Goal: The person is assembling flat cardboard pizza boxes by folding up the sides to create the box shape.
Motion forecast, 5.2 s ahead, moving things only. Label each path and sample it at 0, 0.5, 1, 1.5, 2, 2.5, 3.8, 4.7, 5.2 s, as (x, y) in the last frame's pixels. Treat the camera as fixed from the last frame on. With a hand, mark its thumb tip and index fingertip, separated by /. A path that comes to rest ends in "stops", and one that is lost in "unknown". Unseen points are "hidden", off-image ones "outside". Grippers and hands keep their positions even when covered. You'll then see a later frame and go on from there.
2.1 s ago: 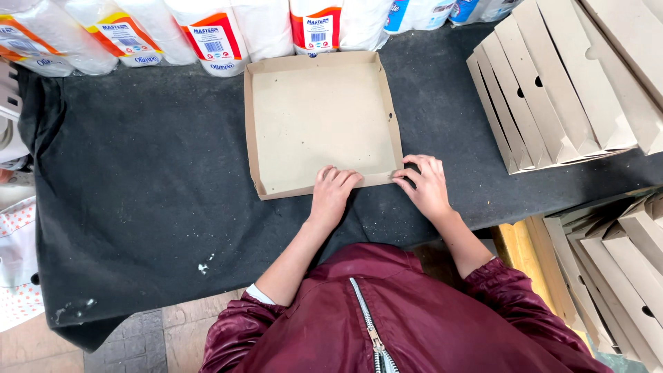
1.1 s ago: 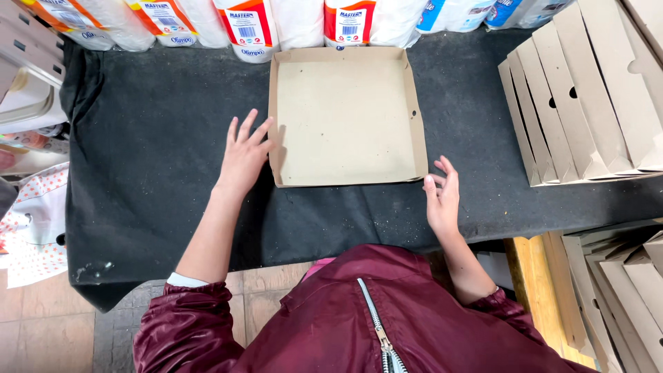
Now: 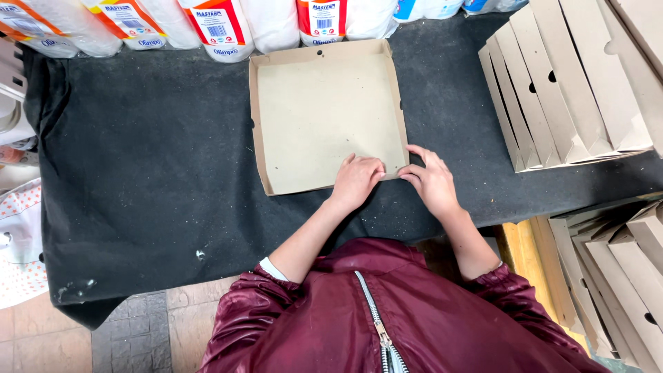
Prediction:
brown cardboard pizza box tray: (327, 116) (333, 115) (340, 138) (328, 113) (330, 113) (340, 123) (334, 124) (333, 127) (273, 150)
left hand: (384, 175)/(380, 177) (284, 146)/(291, 136) (338, 221)/(342, 204) (377, 178)/(366, 176) (376, 179)/(367, 178) (282, 169)/(285, 153) (372, 189)/(365, 183) (272, 196)/(255, 168) (253, 212)/(195, 228)
right hand: (402, 175)/(402, 175) (433, 177)/(432, 165) (408, 169)/(418, 146) (407, 169)/(414, 165) (417, 172)/(418, 170) (424, 170)/(443, 148) (438, 170)/(437, 168) (411, 136)/(429, 115) (360, 168)/(356, 155)

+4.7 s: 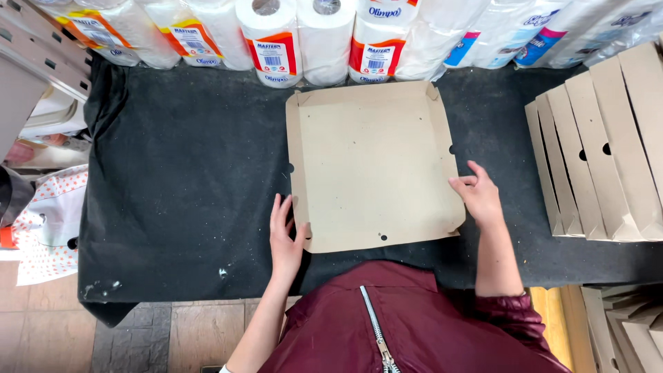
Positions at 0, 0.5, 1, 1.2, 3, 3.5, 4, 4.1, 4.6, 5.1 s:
brown cardboard pizza box tray: (373, 166) (312, 181) (191, 176) (165, 159) (174, 150) stops
brown cardboard pizza box tray: hidden hidden hidden hidden hidden (612, 119) (381, 151) stops
left hand: (306, 228)/(293, 198) (286, 243)/(227, 250) (169, 245)/(135, 257) (147, 223)/(103, 241) (241, 184)/(208, 169) (321, 198)/(276, 181) (379, 234)/(403, 229) (383, 235)/(406, 226) (395, 245)/(406, 215) unknown
right hand: (449, 184)/(470, 165) (394, 208)/(391, 194) (402, 189)/(392, 178) (456, 189)/(448, 178) unknown

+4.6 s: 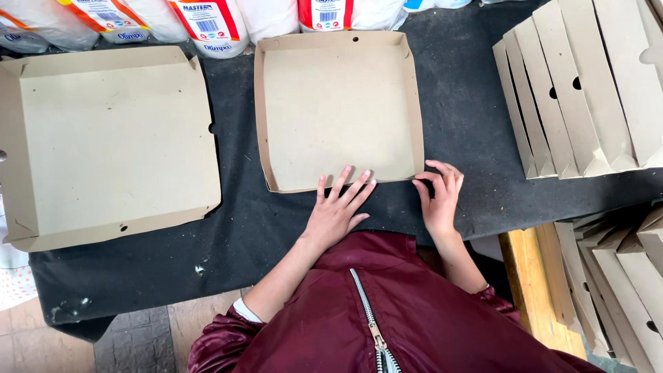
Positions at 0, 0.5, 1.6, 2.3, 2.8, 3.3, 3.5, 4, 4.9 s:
brown cardboard pizza box tray: (339, 111) (338, 112) (361, 135) (331, 120) (337, 120) (361, 134) (342, 132) (328, 123) (354, 135)
right hand: (414, 179)/(418, 177) (408, 177)/(410, 179) (432, 178)/(451, 154) (404, 187)/(404, 186) (429, 187)/(429, 186) (443, 170)/(465, 149) (421, 177)/(436, 150) (405, 193)/(404, 190) (448, 174)/(466, 158)

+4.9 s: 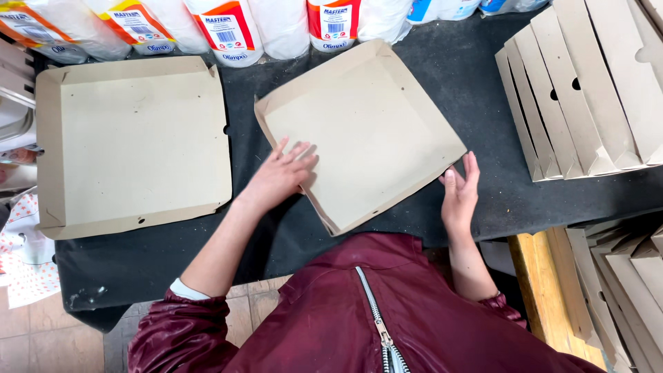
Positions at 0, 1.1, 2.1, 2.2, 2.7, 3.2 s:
brown cardboard pizza box tray: (359, 135) (329, 124) (332, 129) (335, 131) (281, 137) (121, 157)
left hand: (300, 188)/(307, 172) (378, 191)/(363, 189) (251, 228)/(262, 236) (262, 233)/(285, 250) (260, 233)/(243, 218) (153, 255)/(123, 263)
right hand: (451, 172)/(469, 156) (414, 183)/(413, 183) (418, 177)/(417, 155) (420, 183)/(419, 161) (370, 200)/(362, 178) (345, 192)/(332, 177)

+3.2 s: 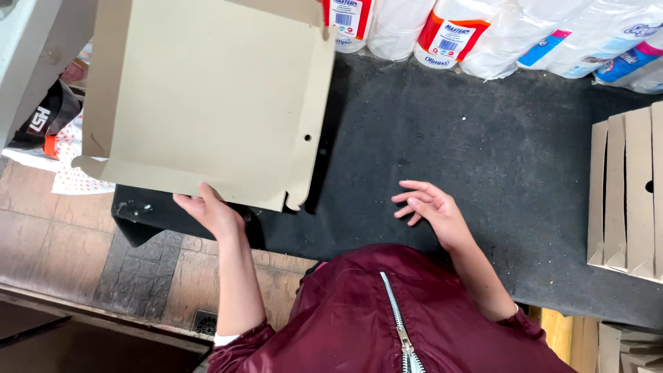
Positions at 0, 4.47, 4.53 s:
brown cardboard pizza box tray: (212, 95) (244, 88) (244, 88)
left hand: (205, 193)/(178, 191) (482, 174)/(485, 125) (499, 173)/(496, 114)
right hand: (410, 202)/(401, 183) outside outside

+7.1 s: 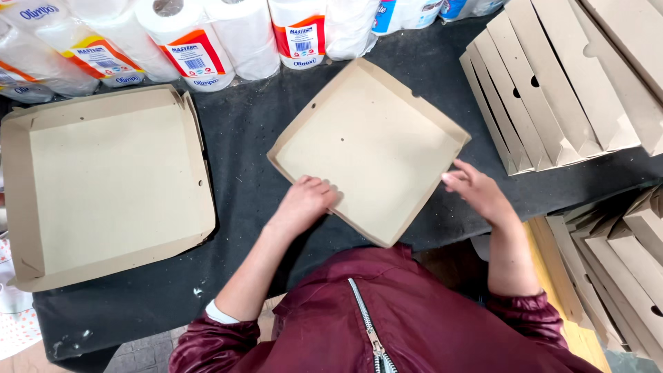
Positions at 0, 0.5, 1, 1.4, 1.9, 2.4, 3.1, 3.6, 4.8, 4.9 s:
brown cardboard pizza box tray: (369, 150) (318, 130) (319, 129) (328, 133) (341, 148) (311, 136) (315, 136) (339, 144) (316, 131) (319, 130)
left hand: (334, 211)/(330, 202) (349, 185)/(343, 188) (348, 185)/(343, 188) (272, 169)/(282, 165) (339, 221)/(335, 222) (370, 195)/(365, 196) (367, 192)/(364, 197) (287, 198)/(285, 183) (356, 196)/(346, 192) (355, 196)/(347, 192)
right hand: (440, 176)/(448, 169) (400, 181)/(404, 173) (408, 175)/(409, 174) (426, 171)/(426, 172) (405, 179)/(432, 152) (397, 190)/(400, 181) (413, 183)/(411, 183) (438, 166)/(439, 143) (393, 192)/(393, 190) (400, 189)/(399, 188)

